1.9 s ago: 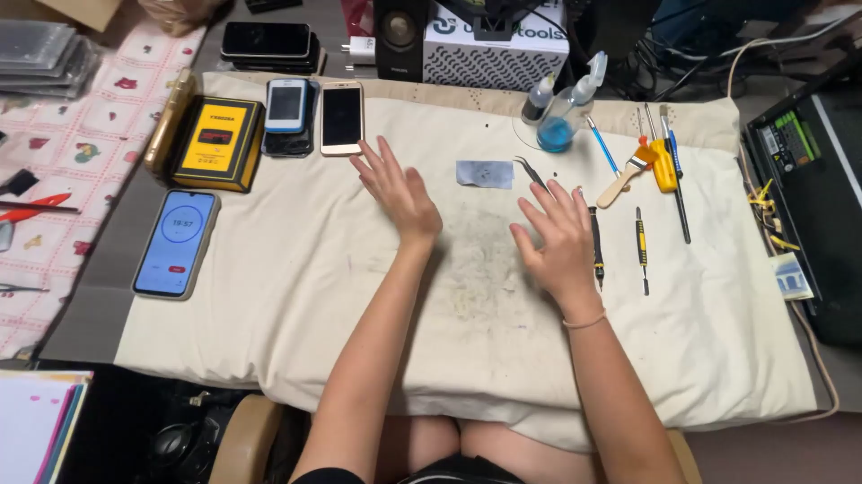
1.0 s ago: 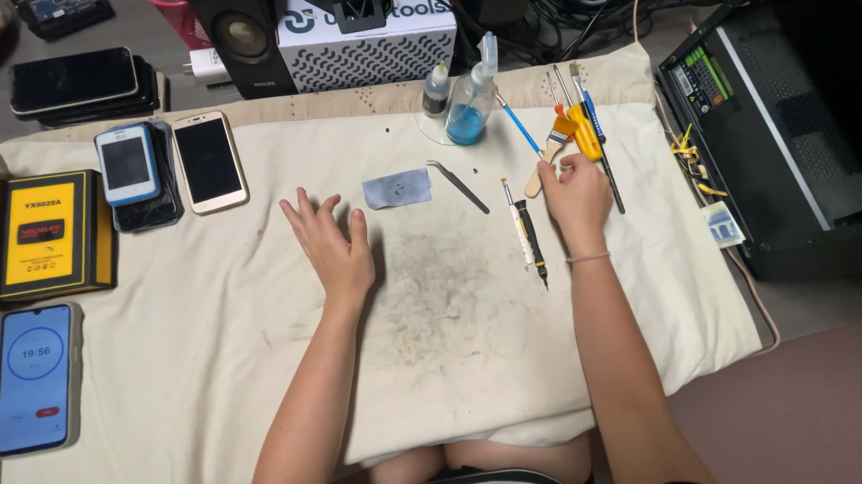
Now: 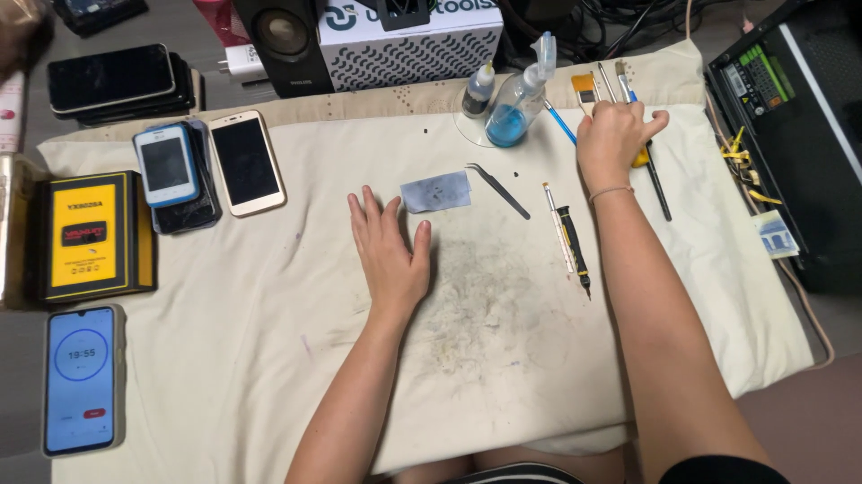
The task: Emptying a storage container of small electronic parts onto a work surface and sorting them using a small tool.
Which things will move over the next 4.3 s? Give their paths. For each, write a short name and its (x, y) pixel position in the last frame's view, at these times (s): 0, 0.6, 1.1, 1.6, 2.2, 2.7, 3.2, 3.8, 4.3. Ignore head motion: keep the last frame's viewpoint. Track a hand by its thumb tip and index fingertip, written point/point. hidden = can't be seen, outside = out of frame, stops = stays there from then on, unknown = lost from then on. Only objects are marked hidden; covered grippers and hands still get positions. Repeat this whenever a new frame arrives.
thin blue double-ended brush: (562, 125) (566, 124) (571, 111) (587, 120) stops
black and yellow precision screwdriver: (574, 247) (574, 247) (574, 247) (573, 245) (575, 117) (559, 101) (571, 111) stops
black and yellow metal spudger: (620, 224) (620, 224) (620, 224) (620, 224) (620, 224) (620, 224) (620, 224) (612, 206) (555, 108)
right hand: (593, 120)/(597, 118) (582, 146)/(586, 146) (574, 136)/(583, 143) (568, 233)/(583, 229) (569, 146)/(576, 140) (565, 124)/(569, 118) (607, 105)/(616, 104) (620, 234)/(627, 224) (560, 134)/(560, 130)

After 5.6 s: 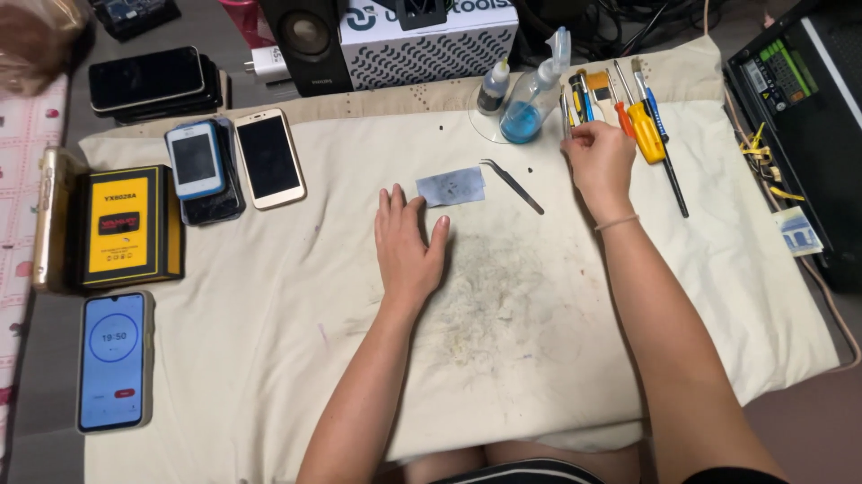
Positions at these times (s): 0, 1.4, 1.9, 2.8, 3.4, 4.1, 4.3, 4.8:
black curved tweezers: (515, 187) (534, 191) (558, 127) (553, 133) stops
small blue-grey cloth: (450, 187) (450, 187) (450, 187) (463, 163) (562, 47) (552, 44) (555, 36) (552, 23)
right hand: (564, 143)/(572, 131) (557, 211)/(557, 213) (571, 146)/(570, 148) (469, 165)/(472, 151) (587, 36)/(598, 24) (569, 39)/(577, 58) (575, 36)/(581, 50) (565, 16)/(581, 30)

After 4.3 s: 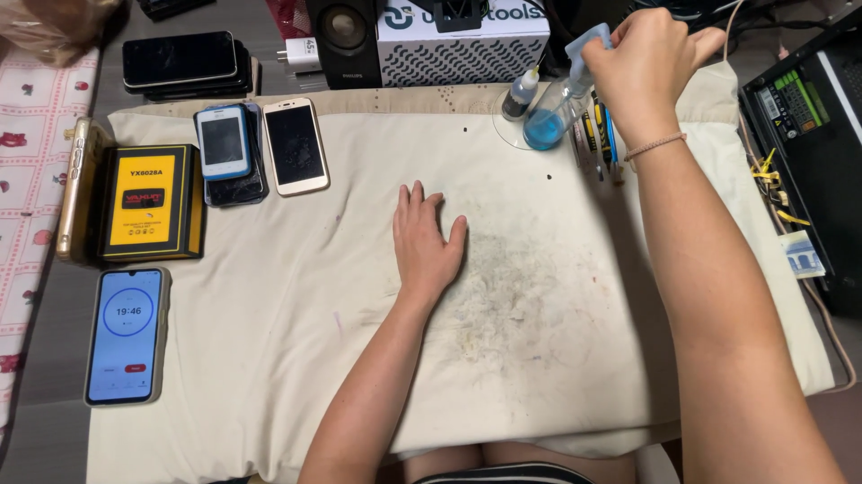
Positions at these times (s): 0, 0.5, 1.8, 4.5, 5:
clear plastic compartment box: hidden hidden hidden outside (459, 215)
tiny black screw: (550, 176) (550, 176) (467, 129) hidden hidden
left hand: (460, 219)/(442, 197) (459, 220)/(441, 198) (463, 218)/(440, 197) (442, 278)/(426, 248) (407, 308)/(320, 287)
right hand: (606, 50)/(611, 63) (596, 30)/(611, 45) (471, 135)/(469, 132) outside (501, 279)/(531, 242)

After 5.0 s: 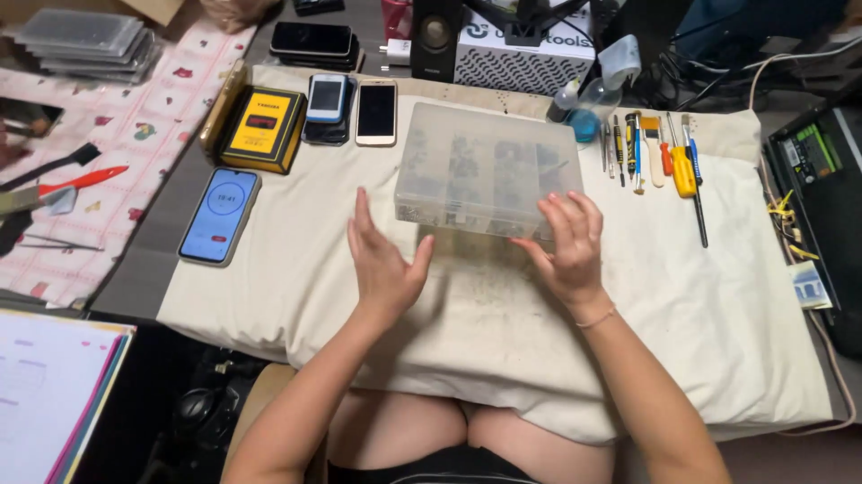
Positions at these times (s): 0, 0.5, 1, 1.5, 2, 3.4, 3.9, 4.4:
clear plastic compartment box: (488, 172) (479, 187) (476, 185) (487, 239) (495, 246) (447, 124) stops
left hand: (430, 239)/(370, 194) (433, 226)/(437, 204) (441, 219)/(438, 197) (421, 168)/(405, 129) (378, 193)/(405, 201) (358, 85)/(369, 91) (363, 89)/(372, 99) (377, 95)/(387, 109)
right hand: (512, 237)/(541, 202) (519, 247)/(517, 223) (521, 241)/(510, 214) (558, 236)/(595, 207) (560, 244)/(590, 222) (542, 252)/(555, 237) (630, 200)/(642, 193) (630, 194)/(652, 189)

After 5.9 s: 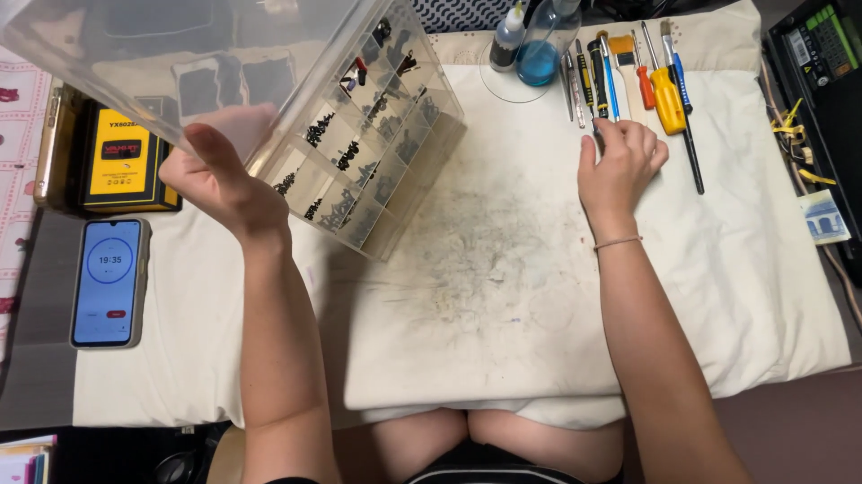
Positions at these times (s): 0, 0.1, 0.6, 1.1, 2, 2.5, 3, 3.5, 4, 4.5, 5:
black and yellow metal spudger: (587, 83) (587, 83) (587, 83) (585, 82) (586, 88) (645, 106) (482, 51) (475, 49) (490, 46) (494, 53) (498, 49)
clear plastic compartment box: (357, 134) (351, 133) (325, 135) (359, 131) (347, 134) (343, 128) (350, 110) (342, 108) (348, 100) (352, 95) (351, 90)
small dark blue two-pin component: hidden hidden hidden hidden hidden hidden hidden (401, 45) (415, 54) (424, 56) (490, 120)
left hand: (192, 132)/(263, 120) (174, 128)/(264, 130) (161, 155)/(224, 143) (286, 190)/(286, 112) (219, 132)/(253, 99) (214, 120)/(243, 86) (243, 115)/(278, 91) (253, 126)/(275, 92) (281, 137)/(288, 92) (294, 142)/(298, 96) (301, 148)/(308, 101)
right hand: (588, 140)/(598, 126) (579, 137)/(587, 128) (581, 122)/(588, 117) (585, 121)/(590, 117) (611, 124)/(605, 124) (709, 108)/(698, 103) (521, 43)/(501, 42) (493, 43)/(473, 38) (504, 44)/(492, 38) (512, 44)/(496, 48) (513, 36)/(493, 38)

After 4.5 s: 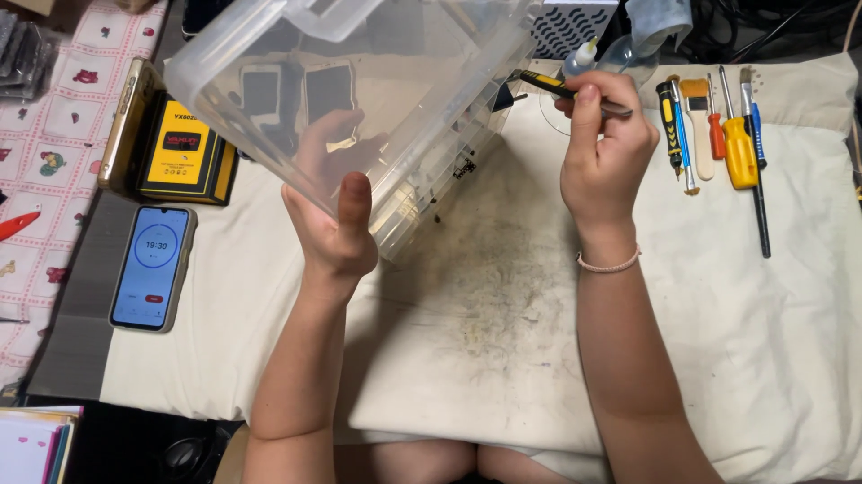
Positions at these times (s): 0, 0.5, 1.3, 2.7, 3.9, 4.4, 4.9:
black and yellow metal spudger: (566, 91) (570, 86) (588, 98) (586, 93) (528, 130) (544, 134) (521, 125)
clear plastic compartment box: (420, 128) (420, 122) (423, 122) (426, 113) (414, 136) (420, 124) (421, 153)
small dark blue two-pin component: (504, 98) (564, 172) (564, 172) (564, 172) hidden hidden hidden
left hand: (358, 173)/(363, 120) (364, 180)/(372, 126) (372, 183)/(376, 128) (378, 187)/(387, 162) (335, 169)/(368, 133) (345, 174)/(371, 134) (284, 141)/(340, 134)
right hand: (591, 87)/(571, 88) (592, 78)/(568, 76) (627, 87)/(596, 94) (616, 80)/(597, 86) (538, 129)/(523, 128) (565, 121)/(541, 129) (531, 116)/(511, 116)

